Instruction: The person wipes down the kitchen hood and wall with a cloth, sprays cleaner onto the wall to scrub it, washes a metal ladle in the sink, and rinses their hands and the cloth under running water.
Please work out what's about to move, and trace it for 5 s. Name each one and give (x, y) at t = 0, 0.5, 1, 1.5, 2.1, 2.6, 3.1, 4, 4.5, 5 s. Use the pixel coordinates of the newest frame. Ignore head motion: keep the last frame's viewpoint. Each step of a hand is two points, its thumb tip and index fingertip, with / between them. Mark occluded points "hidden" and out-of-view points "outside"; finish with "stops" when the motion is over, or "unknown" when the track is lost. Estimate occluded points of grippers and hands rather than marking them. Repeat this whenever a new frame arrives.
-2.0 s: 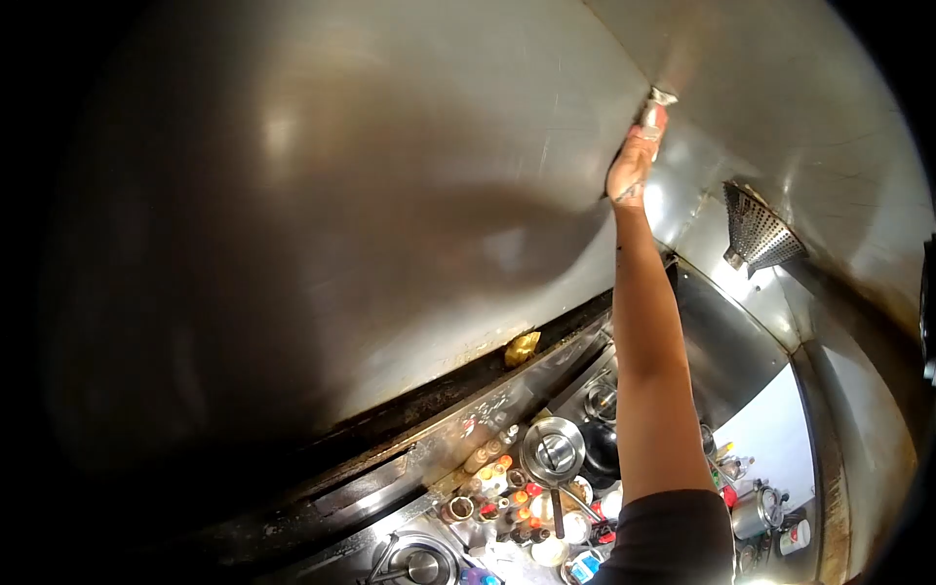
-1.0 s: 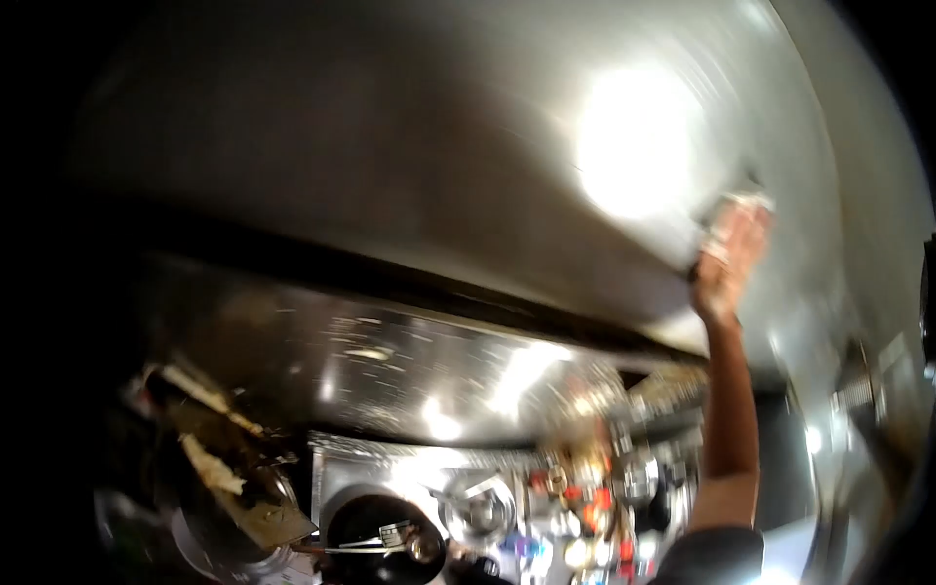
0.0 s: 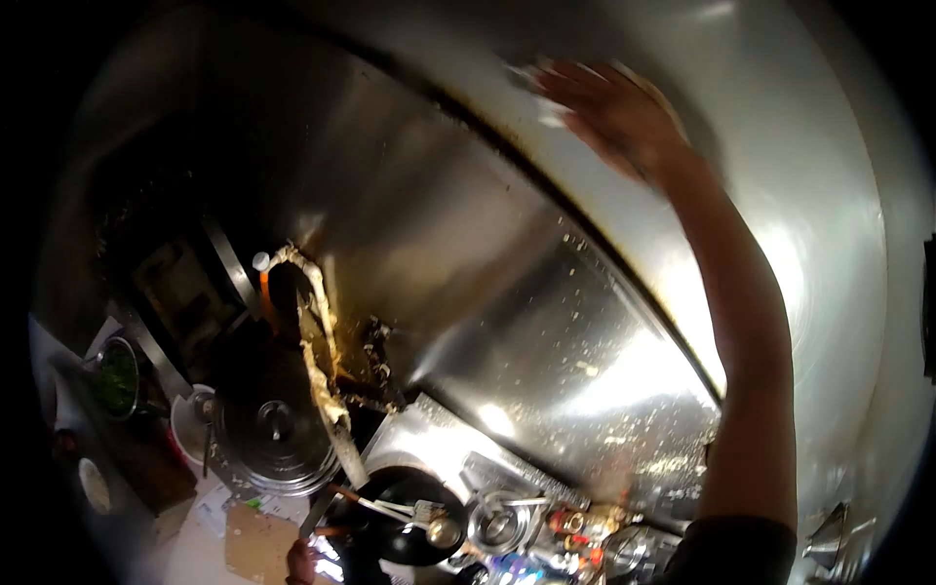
white wiping cloth: (538, 91) (588, 236) (733, 467) outside outside hidden hidden hidden hidden hidden
large steel water ladle: (497, 522) (497, 522) (497, 522) (497, 522) (497, 522) (497, 522) (497, 522) (497, 524) (516, 535) (499, 559)
beige rag: hidden hidden hidden (466, 542) (466, 542) (466, 542) (466, 542) (470, 556) (478, 562) hidden
left hand: (304, 542)/(308, 543) (262, 537)/(267, 538) (285, 504)/(286, 508) (390, 500)/(381, 502) (466, 567)/(466, 562) outside/(453, 578) outside (470, 514)/(470, 510) (488, 543)/(487, 538) (466, 572)/(468, 563)
right hand: (574, 108)/(558, 70) (543, 256)/(545, 217) (720, 490)/(728, 474) outside outside outside outside (477, 552)/(475, 554) (487, 558)/(483, 559) (484, 572)/(482, 570)

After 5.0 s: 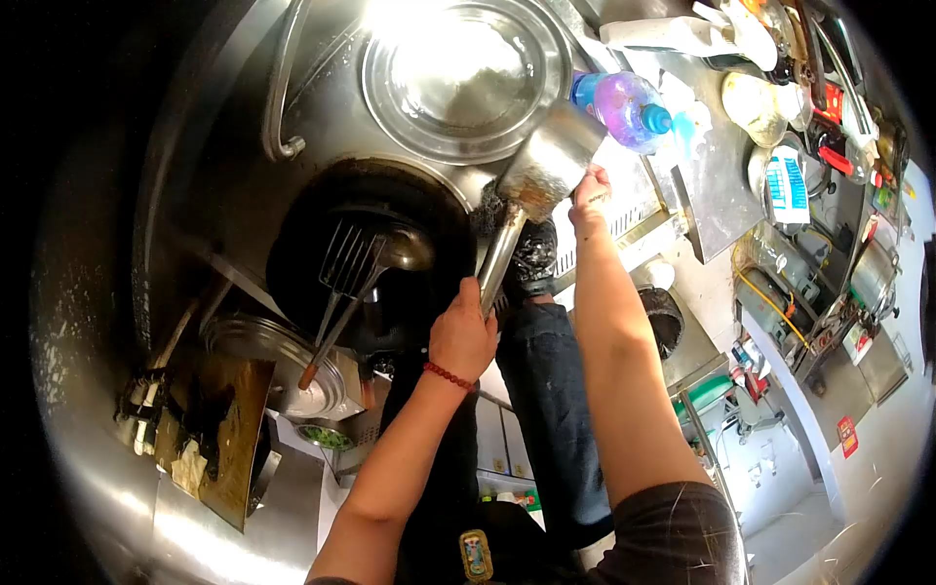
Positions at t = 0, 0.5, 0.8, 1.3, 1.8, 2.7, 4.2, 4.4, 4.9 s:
large steel water ladle: (544, 168) (513, 123) (403, 100) (467, 87) (488, 159) (534, 171) (533, 179) (452, 152) (463, 79)
steel swivel faucet spout: (281, 76) (261, 64) (425, 35) stops
beige rag: hidden hidden hidden (534, 161) (556, 168) (578, 186) (583, 141) (583, 160) (571, 171)
left hand: (488, 313)/(472, 293) (484, 323)/(474, 310) (417, 256)/(401, 242) (471, 202)/(461, 195) (472, 312)/(459, 292) (487, 318)/(477, 292) (466, 325)/(457, 299) (430, 306)/(414, 280) (460, 181)/(451, 173)
right hand: (584, 165)/(578, 161) (252, 97)/(239, 87) (508, 165)/(517, 160) (553, 150)/(556, 152) (560, 154)/(551, 147) (584, 174)/(579, 164) (577, 139)/(573, 136) (577, 165)/(594, 152) (572, 169)/(582, 163)

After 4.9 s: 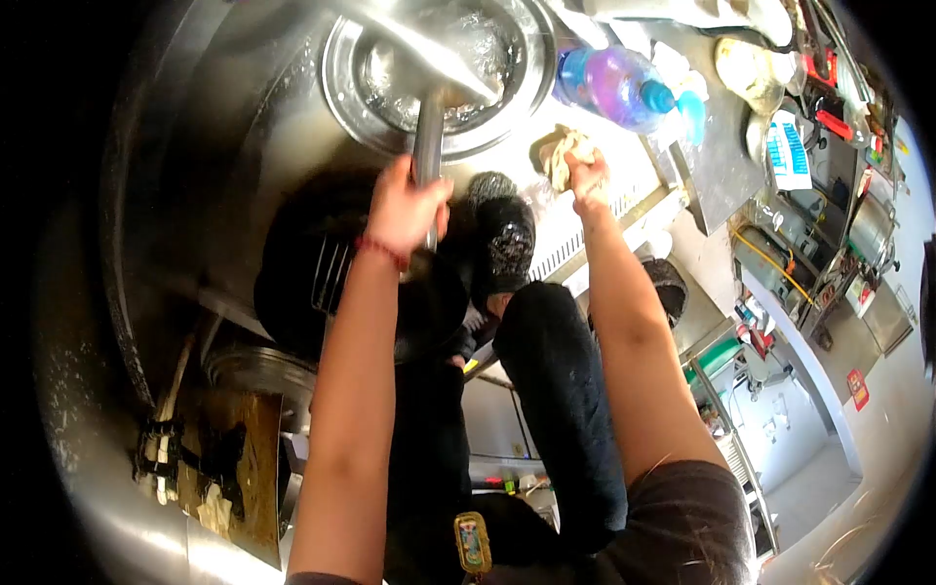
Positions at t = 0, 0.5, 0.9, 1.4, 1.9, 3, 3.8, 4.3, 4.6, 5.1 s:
large steel water ladle: (436, 70) (510, 148) (536, 158) (538, 160) (547, 172) (414, 54) (515, 178) (537, 162) (554, 169) (545, 170)
beige rag: (563, 155) (574, 145) (578, 174) (582, 166) (601, 161) (563, 149) (593, 160) (580, 156) stops
left hand: (448, 187)/(437, 178) (487, 323)/(474, 294) (497, 320)/(485, 291) (497, 326)/(483, 297) (499, 332)/(486, 300) (420, 204)/(398, 182) (501, 357)/(491, 328) (510, 325)/(497, 297) (514, 332)/(500, 296) (504, 333)/(493, 300)
right hand: (565, 153)/(574, 144) (575, 132)/(565, 130) (593, 140)/(599, 138) (573, 171)/(582, 155) (577, 170)/(600, 150) (571, 143)/(584, 138) (598, 179)/(607, 170) (584, 148)/(588, 131) (561, 168)/(569, 152) (562, 160)/(567, 147)

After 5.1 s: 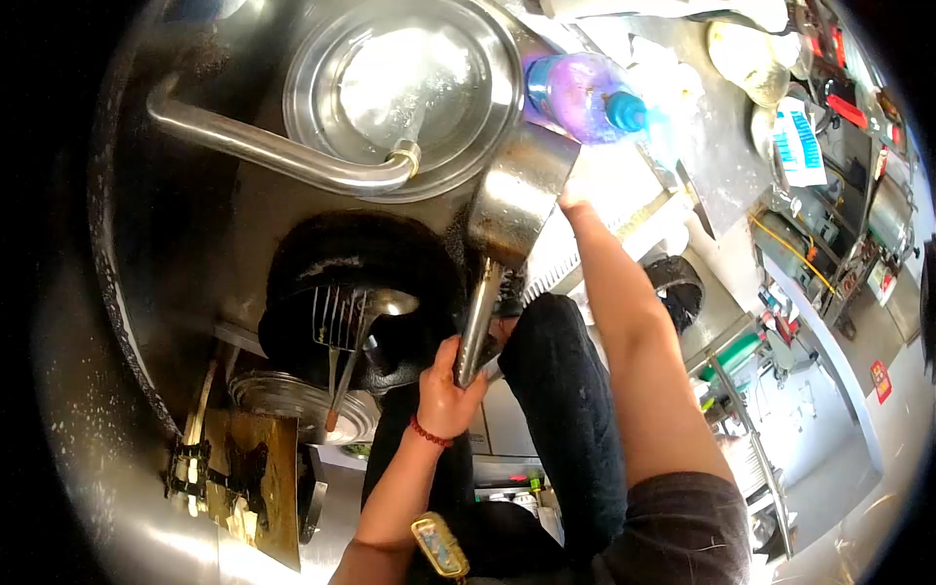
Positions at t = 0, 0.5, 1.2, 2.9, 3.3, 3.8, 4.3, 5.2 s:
large steel water ladle: (518, 202) (501, 194) (521, 224) (495, 183) (491, 196) (356, 104) (429, 169) (513, 195)
beige rag: (564, 176) (563, 179) hidden (565, 165) (557, 166) (546, 168) (565, 188) (542, 158)
left hand: (483, 372)/(470, 341) (483, 367)/(468, 336) (466, 379)/(449, 347) (467, 361)/(451, 326) (467, 375)/(453, 341) (396, 262)/(376, 245) (451, 354)/(437, 324) (482, 365)/(468, 330)
right hand: (549, 175)/(554, 160) (549, 177)/(551, 168) (538, 196)/(550, 180) (535, 183)/(542, 162) (547, 193)/(549, 168) (546, 181)/(574, 157) (558, 211)/(559, 210) (533, 183)/(545, 158)

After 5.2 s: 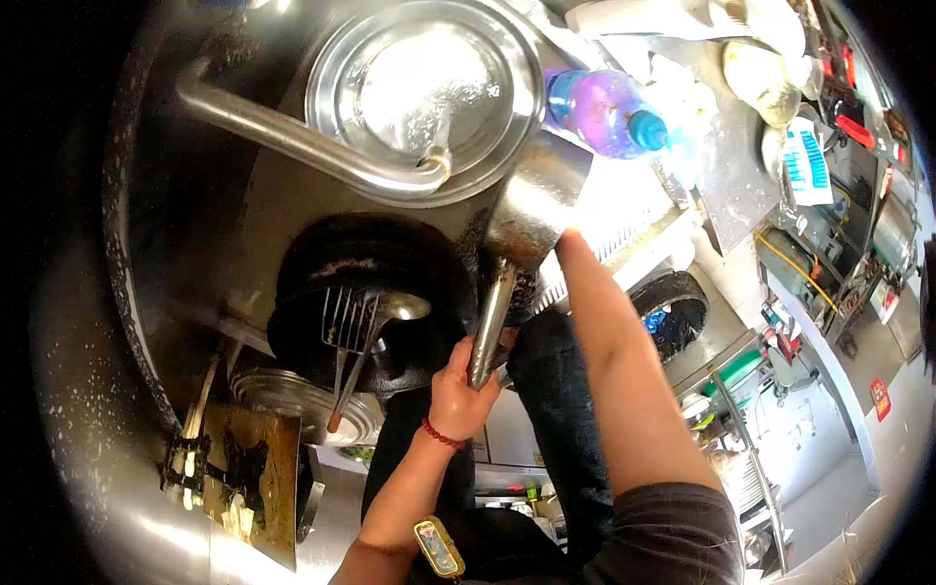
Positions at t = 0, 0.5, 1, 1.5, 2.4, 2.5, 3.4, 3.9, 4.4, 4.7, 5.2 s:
large steel water ladle: (532, 205) (468, 211) (409, 89) (452, 184) (526, 210) (520, 209) (543, 225) (489, 205) (383, 102) (413, 102) (515, 200)
beige rag: (559, 170) (550, 159) (540, 187) (578, 177) (590, 180) (591, 180) (581, 183) (576, 185) (583, 171) (578, 166) (588, 203)
left hand: (494, 372)/(481, 337) (444, 372)/(421, 339) (440, 228)/(422, 211) (467, 367)/(454, 334) (490, 382)/(475, 344) (489, 382)/(475, 343) (497, 384)/(482, 347) (474, 386)/(458, 350) (416, 261)/(397, 234) (441, 237)/(425, 214) (500, 390)/(488, 351)
right hand: (548, 194)/(561, 170) (545, 168)/(547, 148) (545, 192)/(541, 177) (601, 201)/(608, 188) (571, 191)/(571, 181) (586, 175)/(589, 184) (540, 209)/(547, 194) (588, 179)/(590, 170) (564, 169)/(574, 160) (574, 159)/(575, 160) (582, 184)/(584, 183)

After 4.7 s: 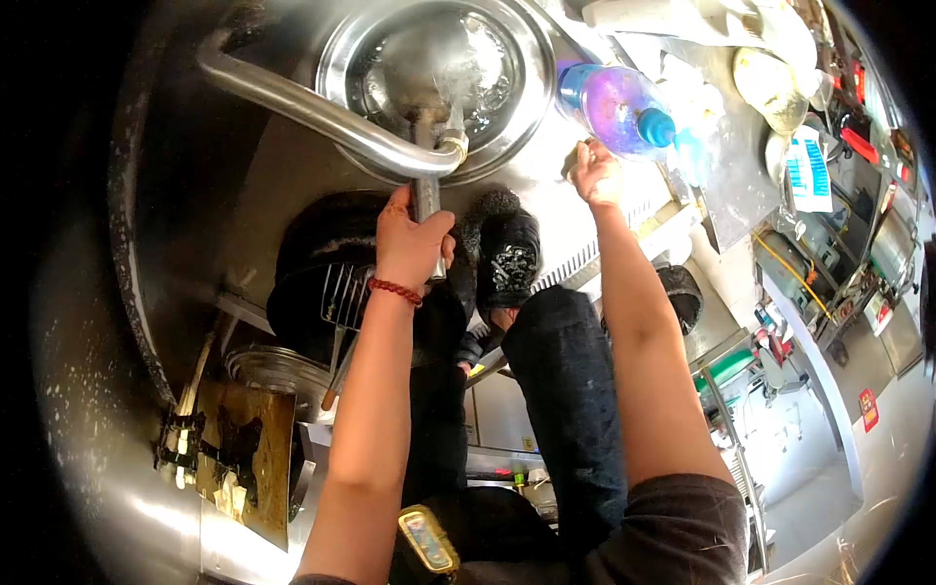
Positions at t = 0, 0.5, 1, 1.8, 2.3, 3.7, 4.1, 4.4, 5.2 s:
large steel water ladle: (427, 85) (523, 186) (541, 209) (436, 72) (456, 170) (498, 197) (413, 87) (444, 89) (533, 194)
beige rag: (584, 156) (591, 193) (606, 199) (567, 192) (545, 162) (608, 182) (550, 182) (577, 171) hidden
left hand: (448, 218)/(432, 195) (499, 371)/(489, 332) (490, 390)/(481, 347) (455, 205)/(438, 183) (464, 349)/(449, 315) (443, 369)/(423, 329) (439, 236)/(423, 214) (466, 244)/(453, 221) (478, 364)/(461, 321)
right hand: (580, 149)/(581, 150) (587, 174)/(589, 173) (614, 213)/(615, 205) (574, 160)/(587, 149) (547, 167)/(559, 149) (630, 210)/(622, 202) (548, 178)/(555, 161) (577, 160)/(572, 148) (547, 163)/(558, 149)

